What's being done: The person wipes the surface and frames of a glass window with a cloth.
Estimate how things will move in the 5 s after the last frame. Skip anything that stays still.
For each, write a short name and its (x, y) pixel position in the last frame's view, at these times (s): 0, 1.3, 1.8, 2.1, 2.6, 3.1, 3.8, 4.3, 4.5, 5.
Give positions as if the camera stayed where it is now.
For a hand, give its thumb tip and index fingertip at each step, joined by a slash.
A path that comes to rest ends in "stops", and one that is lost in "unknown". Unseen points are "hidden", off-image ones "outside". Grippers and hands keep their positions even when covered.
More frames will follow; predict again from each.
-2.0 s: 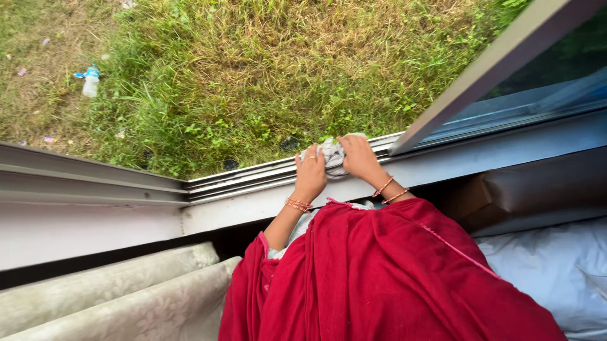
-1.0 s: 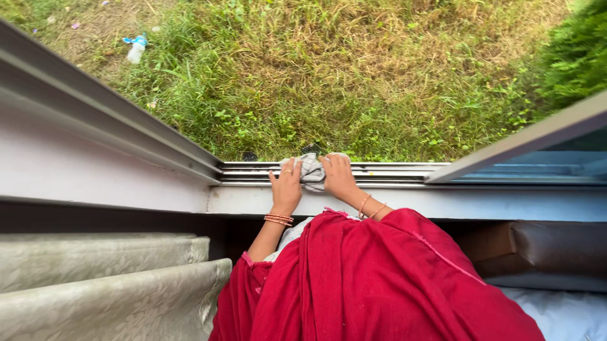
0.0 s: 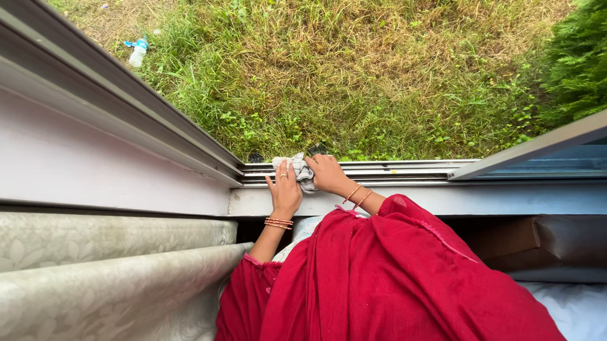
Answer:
grey and white cleaning cloth: (301, 170) (376, 167) (310, 170) (291, 168) (320, 167) (389, 166) (272, 101) (260, 102) (278, 119) (281, 112)
left hand: (296, 182)/(290, 163) (358, 176)/(358, 159) (294, 182)/(292, 164) (284, 184)/(277, 165) (312, 179)/(307, 161) (380, 184)/(376, 163) (269, 137)/(267, 121) (293, 132)/(271, 115) (297, 137)/(280, 125) (292, 137)/(285, 121)
right hand: (316, 173)/(306, 159) (394, 171)/(388, 154) (330, 173)/(320, 158) (308, 175)/(295, 155) (335, 171)/(324, 155) (404, 172)/(396, 156) (306, 105)/(313, 69) (292, 129)/(283, 75) (296, 136)/(290, 100) (293, 117)/(285, 90)

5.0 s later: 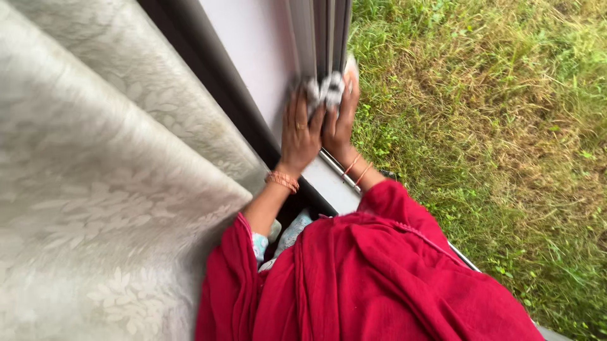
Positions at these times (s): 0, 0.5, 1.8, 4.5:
grey and white cleaning cloth: (325, 90) (324, 41) (345, 76) (320, 126)
left hand: (319, 118)/(322, 98) (319, 43)/(294, 7) (333, 86)/(325, 62) (328, 157)/(315, 136)
right hand: (331, 102)/(342, 76) (327, 33)/(341, 12) unknown

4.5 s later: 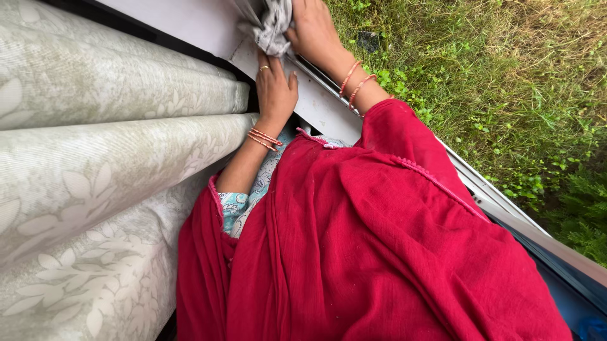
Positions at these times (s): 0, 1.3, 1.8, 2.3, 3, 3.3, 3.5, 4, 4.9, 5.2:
grey and white cleaning cloth: (271, 27) (294, 41) (285, 60) (264, 61) (273, 71) (281, 53) (306, 65) (290, 46) (375, 131) (360, 125)
left hand: (292, 71)/(268, 44) (294, 73)/(289, 47) (415, 219)/(450, 207) outside (449, 317)/(500, 294) (456, 265)/(511, 236) (335, 108)/(340, 74) (289, 89)/(284, 53) (351, 143)/(366, 132) (342, 132)/(355, 122)

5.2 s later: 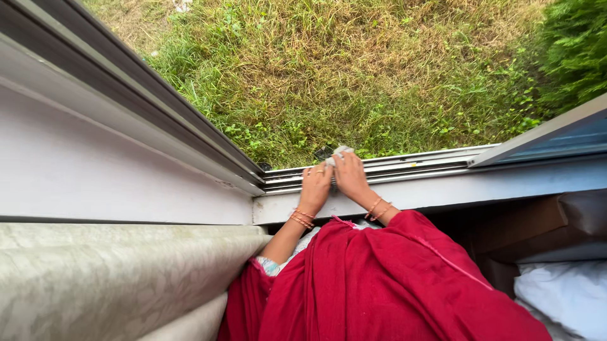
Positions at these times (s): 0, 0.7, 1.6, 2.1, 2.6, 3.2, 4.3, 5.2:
grey and white cleaning cloth: (334, 165) (325, 167) (396, 150) (338, 150) (378, 147) (427, 144) (331, 155) (425, 143)
left hand: (326, 178)/(329, 165) (325, 174)/(321, 155) (385, 159)/(390, 145) (330, 160)/(332, 148) (371, 157)/(375, 143) (416, 153)/(418, 148) (324, 164)/(326, 148) (413, 150)/(419, 143)
right hand: (335, 168)/(334, 155) (328, 161)/(327, 149) (396, 148)/(399, 137) (340, 151)/(344, 141) (379, 149)/(381, 138) (429, 148)/(427, 139) (338, 154)/(338, 144) (430, 147)/(426, 136)

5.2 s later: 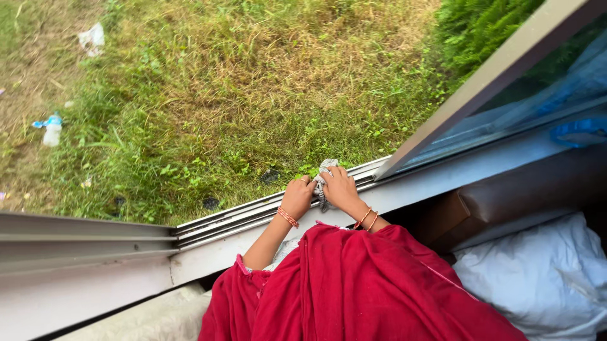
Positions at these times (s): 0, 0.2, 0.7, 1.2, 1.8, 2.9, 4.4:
grey and white cleaning cloth: (322, 183) (320, 185) (274, 192) (231, 202) (266, 197) (275, 179) (383, 133)
left hand: (311, 192)/(315, 184) (310, 196)/(313, 187) (263, 204)/(266, 195) (221, 215)/(221, 203) (261, 206)/(260, 192) (265, 194)/(268, 184) (362, 153)/(353, 133)
right hand: (327, 186)/(323, 176) (326, 186)/(322, 175) (281, 193)/(279, 183) (240, 203)/(235, 190) (276, 195)/(273, 184) (280, 185)/(278, 168) (379, 152)/(401, 135)

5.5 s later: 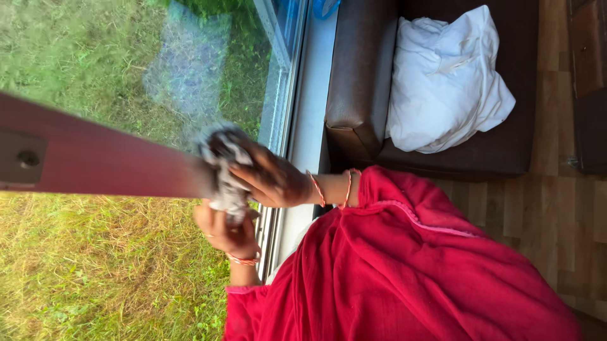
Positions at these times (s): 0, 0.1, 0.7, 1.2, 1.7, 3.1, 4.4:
grey and white cleaning cloth: (226, 175) (202, 163) (254, 180) (228, 166) (228, 169) (230, 162) (288, 157)
left hand: (245, 206)/(219, 205) (226, 201)/(194, 208) (260, 208)/(237, 208) (247, 207)/(214, 214) (254, 222)/(213, 231) (236, 207)/(203, 222) (277, 204)/(274, 195)
right hand: (241, 182)/(233, 166) (226, 174)/(212, 151) (262, 192)/(256, 175) (240, 195)/(228, 171) (245, 201)/(236, 171) (241, 187)/(228, 157) (299, 154)/(288, 131)

